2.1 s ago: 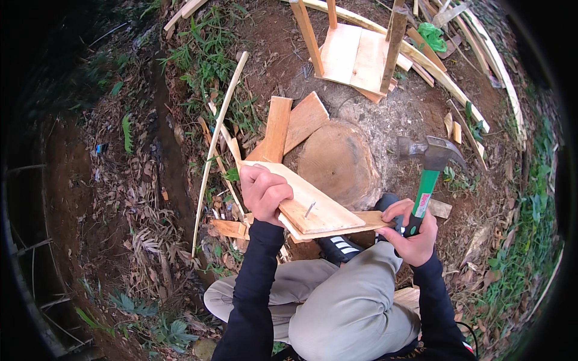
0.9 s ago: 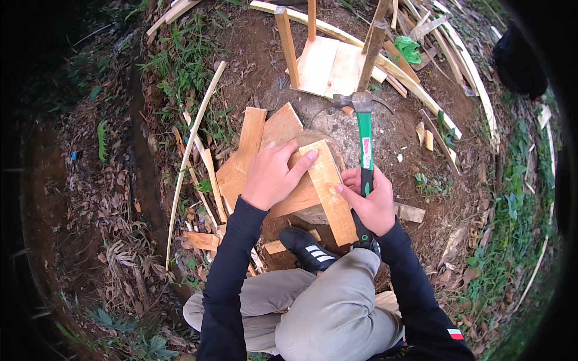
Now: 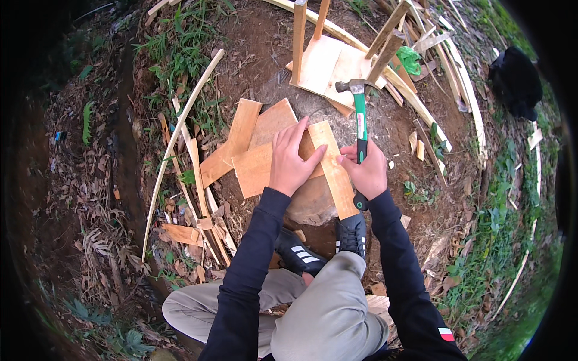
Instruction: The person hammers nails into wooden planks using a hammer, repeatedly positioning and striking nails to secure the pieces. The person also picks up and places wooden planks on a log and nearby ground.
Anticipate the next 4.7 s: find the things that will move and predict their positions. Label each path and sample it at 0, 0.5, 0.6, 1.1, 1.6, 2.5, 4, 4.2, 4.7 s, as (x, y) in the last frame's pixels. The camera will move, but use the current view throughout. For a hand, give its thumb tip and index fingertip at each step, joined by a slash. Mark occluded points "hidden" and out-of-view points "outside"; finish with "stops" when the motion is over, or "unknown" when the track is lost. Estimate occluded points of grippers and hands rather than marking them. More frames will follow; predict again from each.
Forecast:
green-handled claw hammer: (360, 122) (354, 123) (349, 123) (345, 123) (362, 155) (351, 144) (344, 148) (364, 160) (412, 189)
L-shaped nailed wooden planks: (303, 164) (298, 162) (298, 162) (295, 162) (295, 158) (290, 157) (289, 161) (279, 172) (215, 213)
left hand: (324, 148)/(308, 118) (322, 148)/(310, 125) (321, 149)/(309, 127) (322, 148)/(312, 125) (324, 144)/(307, 118) (328, 146)/(312, 122) (304, 148)/(294, 128) (285, 161)/(276, 143) (245, 252)/(249, 254)
right hand: (340, 156)/(350, 150) (339, 159)/(348, 151) (337, 162)/(346, 152) (343, 153)/(351, 149) (347, 186)/(360, 185) (365, 167)/(378, 169) (329, 188)/(346, 179) (335, 195)/(352, 181) (377, 216)/(348, 206)

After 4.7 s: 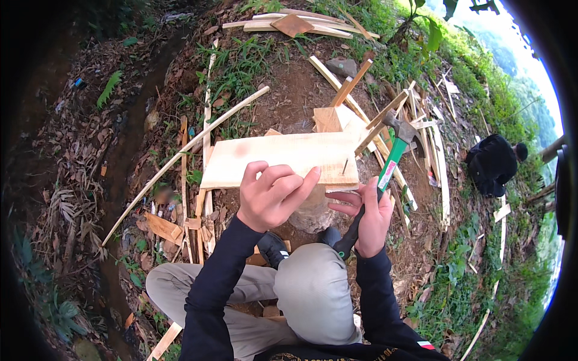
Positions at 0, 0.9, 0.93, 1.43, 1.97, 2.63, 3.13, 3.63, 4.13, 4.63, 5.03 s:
green-handled claw hammer: (390, 169) (399, 161) (398, 160) (355, 161) (322, 152) (344, 176) (346, 178) (345, 178) (344, 178) (351, 204) (359, 199)
L-shaped nailed wooden planks: (289, 160) (312, 166) (311, 165) (288, 156) (292, 185) stops
left hand: (298, 189)/(316, 174) (301, 200)/(313, 197) (299, 198)/(311, 196) (286, 189)/(289, 190) (310, 210)/(311, 199) (306, 206)/(311, 165) (312, 206)/(317, 171) (312, 205)/(315, 172) (318, 202)/(324, 179) stops
right hand: (374, 179)/(356, 181) (359, 184)/(366, 194) (357, 183)/(366, 195) (323, 178)/(337, 183) (322, 180)/(332, 177) (328, 199)/(338, 200) (329, 200)/(340, 202) (329, 199)/(334, 196) (330, 198)/(340, 202) (359, 215)/(364, 223) (362, 215)/(364, 225)

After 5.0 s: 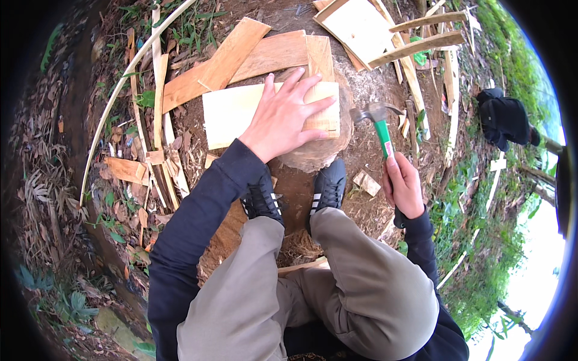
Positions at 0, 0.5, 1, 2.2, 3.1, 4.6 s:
green-handled claw hammer: (383, 135) (368, 142) (374, 135) (386, 107) (368, 126) (371, 128)
left hand: (323, 133)/(332, 100) (318, 133)/(330, 100) (317, 133)/(330, 101) (319, 134)/(327, 102) (316, 133)/(328, 102) (313, 149)/(324, 127)
right hand: (385, 161)/(385, 176) (380, 167)/(378, 178) (383, 163)/(383, 168) (396, 137)/(396, 137) (394, 149)/(398, 157) (348, 146)/(354, 149)

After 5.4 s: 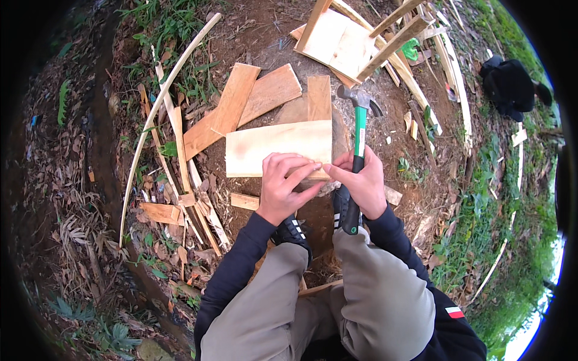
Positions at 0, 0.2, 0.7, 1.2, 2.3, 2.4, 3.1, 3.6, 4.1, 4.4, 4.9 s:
green-handled claw hammer: (359, 140) (351, 140) (358, 138) (430, 128) (386, 135) (387, 135) (373, 129) (376, 119) (370, 114) (378, 113) (387, 134)
L-shaped nailed wooden planks: (287, 146) (286, 147) (283, 150) (277, 126) (297, 107) (300, 107) (298, 107) (297, 106) (294, 103) stops
left hand: (315, 180)/(317, 165) (317, 177)/(316, 169) (306, 179)/(314, 168) (319, 89)/(319, 77) (337, 129)/(336, 95) (335, 134)/(331, 99) (338, 134)/(333, 99) (339, 136)/(331, 103) (339, 137)/(329, 108) (340, 137)/(329, 107) (341, 125)/(330, 92)
right hand: (328, 164)/(345, 159) (328, 163)/(340, 160) (331, 157)/(345, 159) (388, 143)/(394, 156) (367, 150)/(374, 163) (370, 149)/(377, 161) (377, 150)/(385, 151) (387, 142)/(394, 140) (383, 136)/(396, 138) (383, 136)/(397, 140) (387, 145)/(393, 153)

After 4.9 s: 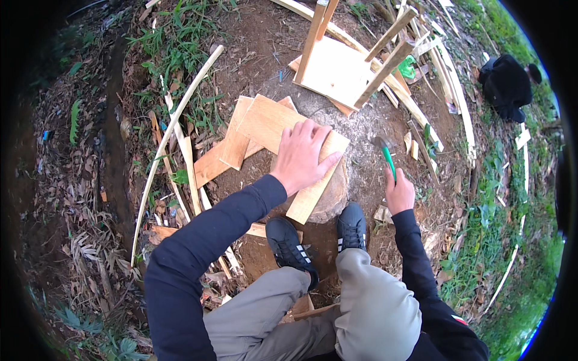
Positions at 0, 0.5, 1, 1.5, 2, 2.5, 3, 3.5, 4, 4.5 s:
green-handled claw hammer: (388, 160) (380, 172) (367, 191) stops
L-shaped nailed wooden planks: (294, 137) (295, 154) (310, 118) (405, 60) (376, 49) (374, 54) (350, 56) (372, 56) stops
left hand: (340, 156)/(329, 125) (336, 150)/(315, 134) (344, 54)/(319, 60) (382, 60)/(364, 9) (325, 65)/(347, 28) (318, 69)/(344, 34) (285, 71)/(324, 50) (319, 63)/(347, 35) (311, 62)/(342, 31) (307, 62)/(337, 30)
right hand: (388, 170)/(395, 177) (348, 165)/(359, 155) (360, 88)/(378, 43) (407, 20)/outside (384, 12)/outside (387, 21)/outside (366, 22)/outside (383, 21)/outside stops

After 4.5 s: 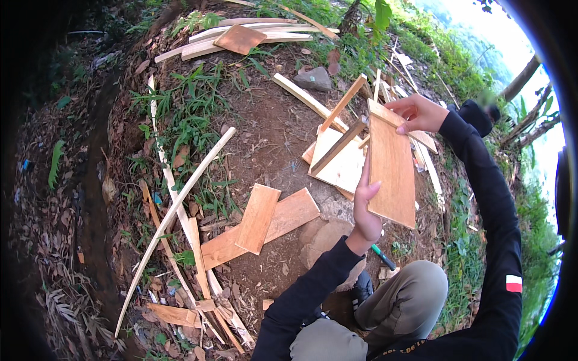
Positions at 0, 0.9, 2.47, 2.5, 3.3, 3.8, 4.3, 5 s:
L-shaped nailed wooden planks: (393, 166) (391, 165) (341, 259) (340, 261) (326, 272) (327, 278) (330, 239) (344, 132)
left hand: (373, 185)/(375, 148) (369, 182)/(375, 147) (323, 297)/(316, 265) (322, 299)/(315, 267) (311, 304)/(306, 276) (300, 287)/(308, 280) (326, 190)/(314, 201) (357, 73)/(350, 84)
right hand: (396, 133)/(385, 108) (396, 131)/(385, 107) (354, 217)/(347, 203) (352, 219)/(344, 206) (341, 254)/(330, 225) (340, 256)/(328, 227) (353, 218)/(347, 176) (434, 136)/(421, 128)

